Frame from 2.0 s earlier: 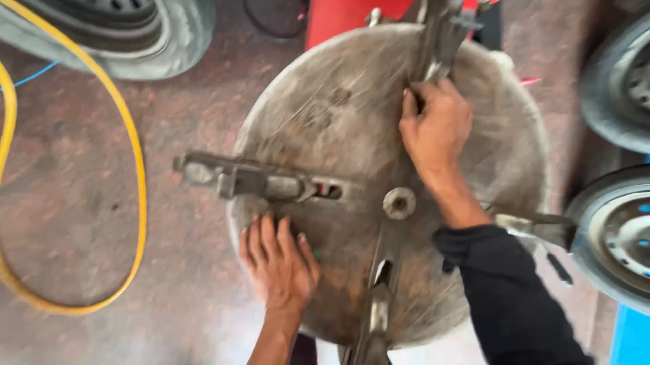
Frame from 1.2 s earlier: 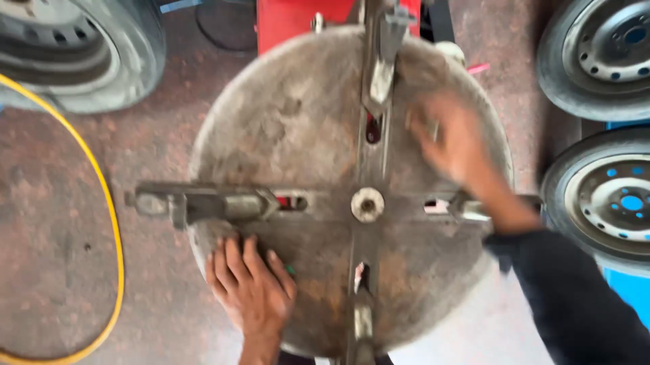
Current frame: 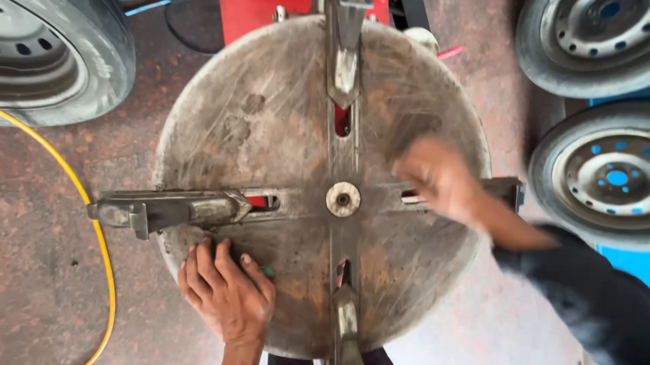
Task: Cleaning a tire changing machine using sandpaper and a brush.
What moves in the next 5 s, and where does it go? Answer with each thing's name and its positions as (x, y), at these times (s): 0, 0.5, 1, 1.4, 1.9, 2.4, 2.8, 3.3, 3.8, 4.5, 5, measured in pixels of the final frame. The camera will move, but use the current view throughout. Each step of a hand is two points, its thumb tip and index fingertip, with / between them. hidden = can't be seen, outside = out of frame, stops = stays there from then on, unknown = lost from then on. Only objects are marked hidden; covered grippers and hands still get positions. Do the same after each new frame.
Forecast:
green-backed maroon sandpaper: (267, 272) (271, 269) (271, 267) (270, 270) (274, 267) (269, 275) (275, 273) (268, 271) (222, 301) (204, 347) outside
yellow-handled scraper knife: hidden hidden hidden hidden hidden hidden hidden hidden (170, 302) (188, 347) outside
small dark sandpaper scrap: (434, 107) (450, 104) (467, 101) (453, 92) (438, 82) hidden hidden hidden (337, 222) (280, 267) (234, 304)
left hand: (243, 253)/(221, 240) (248, 251)/(225, 237) (249, 255)/(226, 241) (249, 251)/(226, 236) (252, 254)/(229, 239) (247, 257)/(224, 242) (249, 256)/(227, 241) (243, 257)/(220, 247) (194, 295)/(161, 304) (157, 351)/(178, 348) outside/(192, 355)
right hand: (421, 135)/(417, 138) (443, 120)/(444, 123) (428, 126)/(430, 134) (426, 99)/(426, 104) (400, 144)/(394, 149) (389, 184)/(384, 197) (392, 217)/(385, 218) (348, 229)/(354, 239) (309, 254)/(308, 245) (240, 288)/(240, 291) (220, 310)/(220, 300)

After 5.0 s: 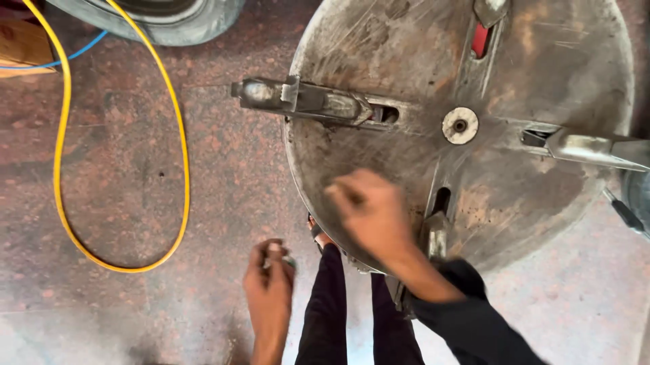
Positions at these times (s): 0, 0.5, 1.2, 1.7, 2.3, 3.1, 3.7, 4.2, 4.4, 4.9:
green-backed maroon sandpaper: (287, 263) (397, 291) (399, 252) (553, 251) (522, 229) (544, 141) (561, 73) (589, 1) (594, 7) (557, 14)
yellow-handled scraper knife: (268, 261) (396, 232) (338, 210) (345, 177) (332, 175) stops
left hand: (282, 247)/(288, 243) (401, 255)/(396, 267) (368, 226)/(363, 220) (367, 186)/(358, 179) (527, 245)/(501, 228) (473, 189)/(459, 157) (332, 167)/(290, 161) (326, 167)/(291, 159) (322, 173)/(287, 163) (316, 174)/(281, 165)
right hand: (336, 197)/(337, 188) (402, 225)/(396, 220) (402, 277)/(395, 240) (599, 236)/(544, 210) (556, 226)/(536, 207) (513, 180)/(510, 158) (488, 122)/(546, 54) (499, 77)/(558, 15) (511, 80)/(576, 8) (503, 63)/outside

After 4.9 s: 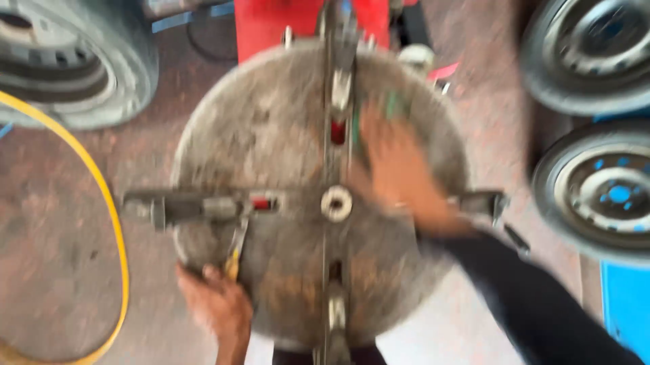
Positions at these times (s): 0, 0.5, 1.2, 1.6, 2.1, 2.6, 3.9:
green-backed maroon sandpaper: (381, 114) (433, 119) (360, 162) (264, 103) (289, 47) hidden hidden
yellow-handled scraper knife: (235, 258) (235, 258) (230, 267) (132, 246) (258, 65) hidden hidden
left hand: (214, 266)/(181, 262) (218, 264)/(184, 260) (212, 282)/(213, 285) (125, 262)/(120, 247) (241, 71)/(247, 70) (117, 241)/(116, 240) outside
right hand: (351, 153)/(373, 98) (357, 237)/(376, 181) (359, 185)/(362, 158) (261, 137)/(258, 121) (295, 53)/(298, 42) (263, 117)/(264, 106) outside

